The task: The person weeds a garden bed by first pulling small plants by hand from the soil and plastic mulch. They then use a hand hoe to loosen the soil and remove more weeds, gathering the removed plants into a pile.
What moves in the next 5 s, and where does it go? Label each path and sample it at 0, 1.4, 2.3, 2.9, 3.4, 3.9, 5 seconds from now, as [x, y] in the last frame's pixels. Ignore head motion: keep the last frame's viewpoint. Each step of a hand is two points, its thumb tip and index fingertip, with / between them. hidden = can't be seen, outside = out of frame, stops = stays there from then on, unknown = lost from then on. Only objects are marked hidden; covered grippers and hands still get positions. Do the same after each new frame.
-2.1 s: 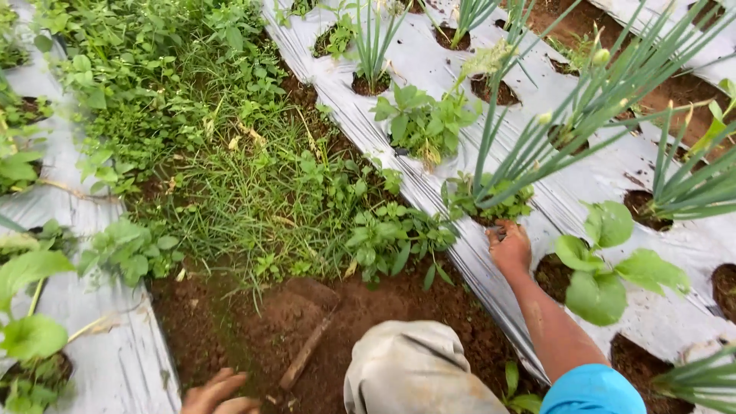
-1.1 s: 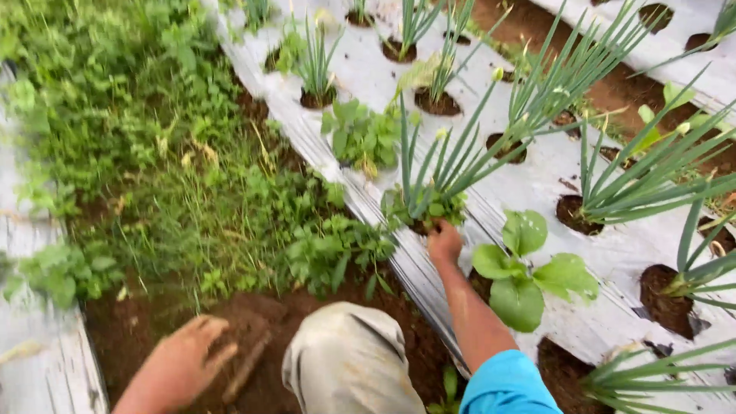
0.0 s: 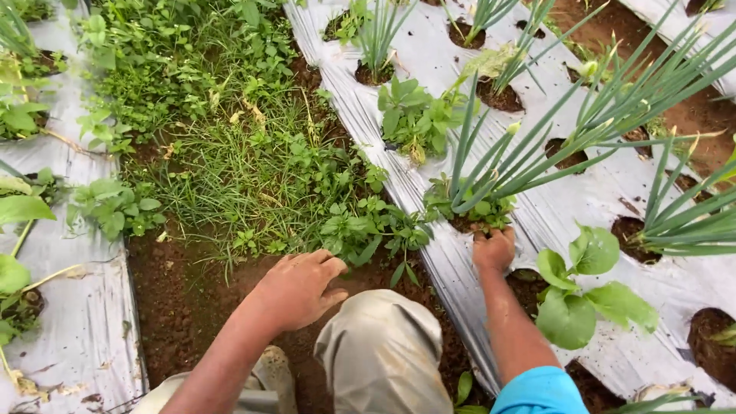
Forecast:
left hand: [345, 296]/[336, 279] [342, 275]/[341, 259] [346, 272]/[343, 257] [347, 271]/[344, 257] [352, 267]/[350, 253] [355, 263]/[356, 250] [360, 266]/[365, 247]
right hand: [470, 229]/[487, 235] [471, 235]/[470, 230] [440, 219]/[439, 214] [452, 233]/[451, 237] [474, 221]/[472, 214] [459, 206]/[457, 205] [471, 229]/[465, 211]

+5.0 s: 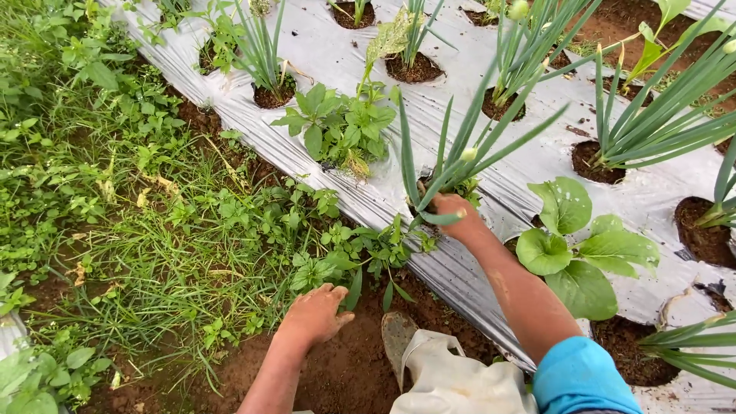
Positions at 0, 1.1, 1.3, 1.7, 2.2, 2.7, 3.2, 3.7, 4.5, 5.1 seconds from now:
thin dried onion leaf: hidden [446, 204] [446, 204] [435, 209] [391, 195] [380, 262] [372, 318] stops
left hand: [352, 319]/[347, 291] [413, 214]/[416, 208] [410, 216]/[407, 216] [408, 222]/[397, 222] [387, 205]/[394, 211] [364, 282]/[350, 291] [363, 338]/[355, 317] [358, 333]/[353, 312] stops
right hand: [445, 219]/[430, 202] [462, 218]/[464, 215] [460, 218]/[463, 214] [463, 214]/[462, 212] [462, 212]/[462, 212] [459, 216]/[468, 216] [451, 213]/[458, 212] [485, 202]/[463, 174] [473, 208]/[463, 203] [482, 209]/[454, 195]

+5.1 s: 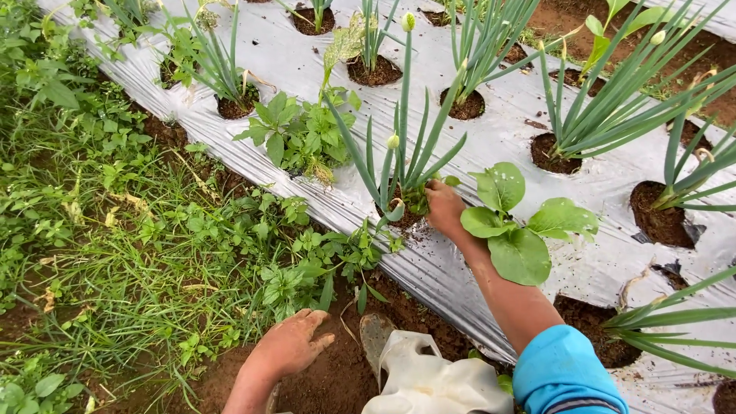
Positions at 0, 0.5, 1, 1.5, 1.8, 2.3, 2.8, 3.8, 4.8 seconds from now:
clump of small leafy weeds: [423, 195] [415, 209] [420, 208] [434, 195] [424, 211] [429, 224] [472, 173] hidden hidden
left hand: [334, 337]/[328, 314] [335, 336]/[329, 312] [336, 335]/[330, 313] [335, 335]/[328, 312] [335, 336]/[328, 314] [335, 340]/[328, 316] [336, 339]/[329, 316] [328, 339]/[323, 316] [317, 357]/[311, 330]
right hand: [451, 206]/[424, 194] [428, 214]/[413, 205] [421, 227]/[422, 204] [435, 201]/[434, 188] [439, 233]/[432, 212] [440, 242]/[432, 240] [460, 173]/[463, 172] [423, 190]/[422, 190] [431, 195]/[419, 186]

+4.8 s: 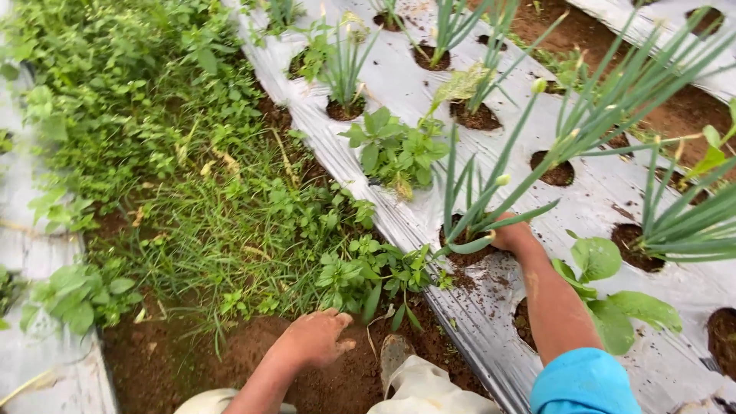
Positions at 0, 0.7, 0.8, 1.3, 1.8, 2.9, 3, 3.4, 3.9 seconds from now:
clump of small leafy weeds: hidden [536, 260] [532, 273] [547, 361] outside hidden hidden hidden hidden
left hand: [356, 346]/[353, 321] [346, 350]/[338, 331] [341, 350]/[334, 334] [362, 337]/[359, 309] [339, 323]/[337, 314] [326, 355]/[330, 334] [328, 356]/[331, 335] [340, 361]/[329, 329] [366, 355]/[355, 330]
right hand: [496, 241]/[486, 229] [527, 253]/[527, 259] [516, 268]/[551, 280] [521, 364]/[527, 351] outside outside outside outside [506, 401]/[513, 377]

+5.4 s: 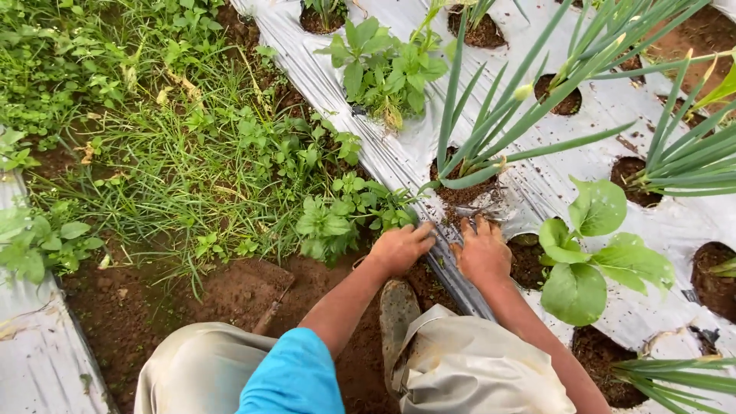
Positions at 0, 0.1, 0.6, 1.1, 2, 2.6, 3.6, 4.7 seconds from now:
small green weed sprigs: [399, 215] [399, 215] [384, 218] [393, 225] [412, 252] [427, 272] [437, 283] [427, 295]
left hand: [420, 247]/[433, 240] [414, 224]/[429, 213] [380, 229]/[373, 209] [388, 219]/[385, 214] [403, 248]/[398, 248] [434, 276]/[423, 268] [435, 294]/[425, 287] [426, 304]/[419, 302]

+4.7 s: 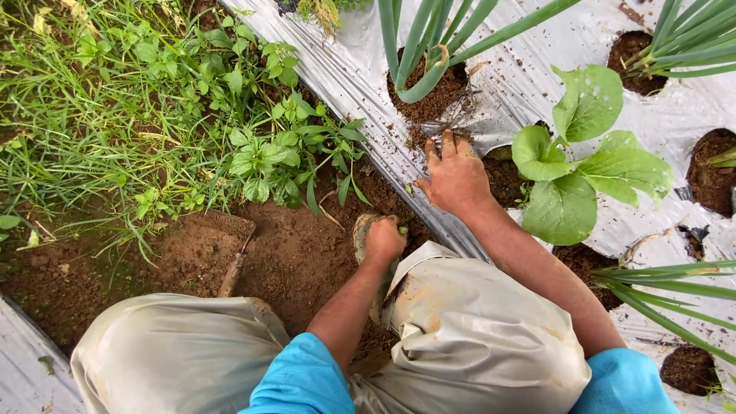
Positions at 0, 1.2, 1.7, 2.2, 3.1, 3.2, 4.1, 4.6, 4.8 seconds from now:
small green weed sprigs: [401, 230] [392, 211] hidden hidden hidden hidden hidden hidden hidden
left hand: [405, 235]/[398, 233] [400, 214]/[395, 212] [367, 172]/[350, 170] [347, 176]/[333, 176] [313, 185]/[323, 167] [315, 180]/[324, 164] [341, 172]/[335, 175] [335, 192]/[328, 173] [334, 186]/[330, 185]

